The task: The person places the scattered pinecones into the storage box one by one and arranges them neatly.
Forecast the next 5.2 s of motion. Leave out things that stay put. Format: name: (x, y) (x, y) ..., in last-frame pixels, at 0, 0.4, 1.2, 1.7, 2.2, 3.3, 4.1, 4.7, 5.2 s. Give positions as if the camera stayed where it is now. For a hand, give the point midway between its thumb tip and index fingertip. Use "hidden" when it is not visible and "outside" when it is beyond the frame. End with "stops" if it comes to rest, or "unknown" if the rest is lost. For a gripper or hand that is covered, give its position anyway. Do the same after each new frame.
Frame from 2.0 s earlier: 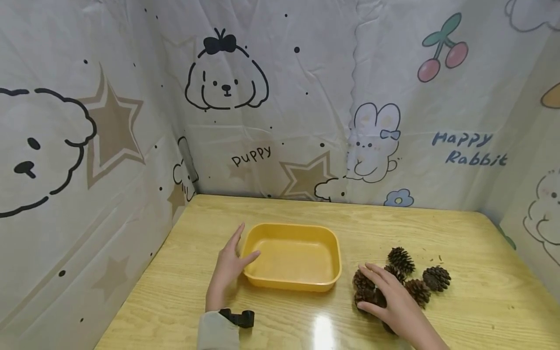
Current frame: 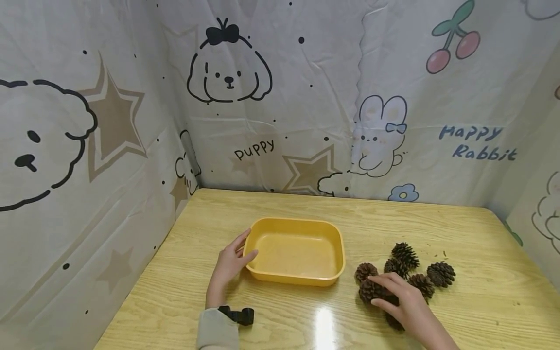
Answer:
brown pinecone: (371, 291) (371, 279) (361, 265) (353, 260) (344, 255) (318, 247) (295, 242) (278, 242) (272, 243)
right hand: (365, 286) (370, 277) (361, 262) (353, 257) (343, 252) (318, 244) (295, 240) (277, 239) (270, 239)

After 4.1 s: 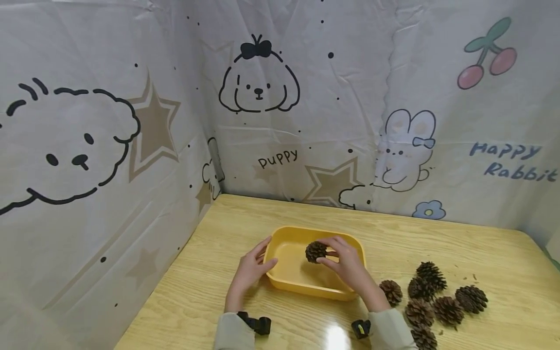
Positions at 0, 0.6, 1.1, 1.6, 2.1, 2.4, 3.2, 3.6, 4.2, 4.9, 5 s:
brown pinecone: (316, 252) (299, 250) (293, 251) (292, 249) (295, 252) stops
right hand: (316, 249) (297, 247) (290, 247) (290, 246) (292, 246) (292, 247) (292, 249) (304, 248) (334, 254) (375, 267) (377, 269)

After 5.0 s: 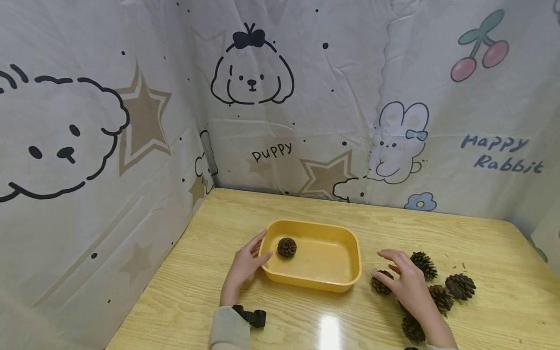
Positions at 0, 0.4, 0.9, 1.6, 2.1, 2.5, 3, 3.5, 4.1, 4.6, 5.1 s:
brown pinecone: (382, 282) (382, 282) (383, 282) (383, 276) (384, 264) (375, 256) (350, 252) (330, 250) (315, 249) (309, 249) (303, 248)
right hand: (371, 261) (374, 270) (375, 278) (377, 270) (379, 259) (371, 254) (348, 248) (327, 248) (310, 246) (304, 246) (298, 246)

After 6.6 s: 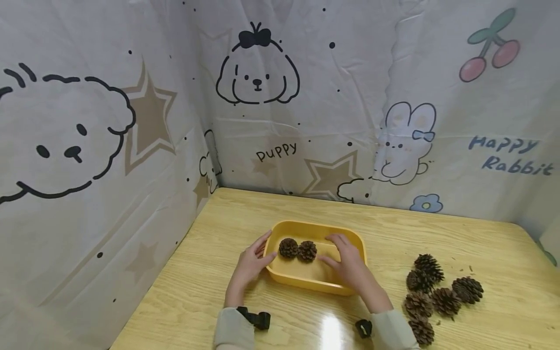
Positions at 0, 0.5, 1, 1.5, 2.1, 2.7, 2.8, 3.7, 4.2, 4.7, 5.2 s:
brown pinecone: (418, 305) (418, 305) (418, 305) (418, 305) (417, 303) (418, 304) (419, 303) (411, 283) (390, 267) (365, 257) (342, 252)
right hand: (320, 246) (348, 254) (381, 266) (407, 281) (412, 293) (414, 295) (414, 295) (409, 277) (388, 260) (364, 250) (340, 247)

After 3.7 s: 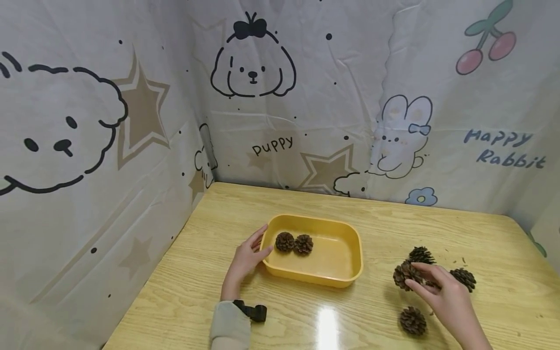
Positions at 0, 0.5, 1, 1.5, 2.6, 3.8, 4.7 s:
brown pinecone: (406, 276) (385, 260) (361, 251) (338, 246) (319, 245) stops
right hand: (403, 269) (383, 253) (360, 243) (336, 241) (317, 240) (332, 238) (389, 250)

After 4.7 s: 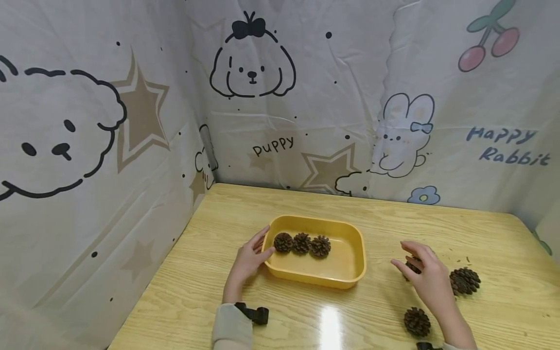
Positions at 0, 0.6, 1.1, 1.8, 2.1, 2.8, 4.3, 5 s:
brown pinecone: (443, 289) (443, 289) (443, 289) (441, 287) (439, 285) (442, 283) (375, 248) (346, 245)
right hand: (392, 251) (421, 263) (439, 273) (440, 283) (440, 284) (443, 281) (378, 248) (347, 244)

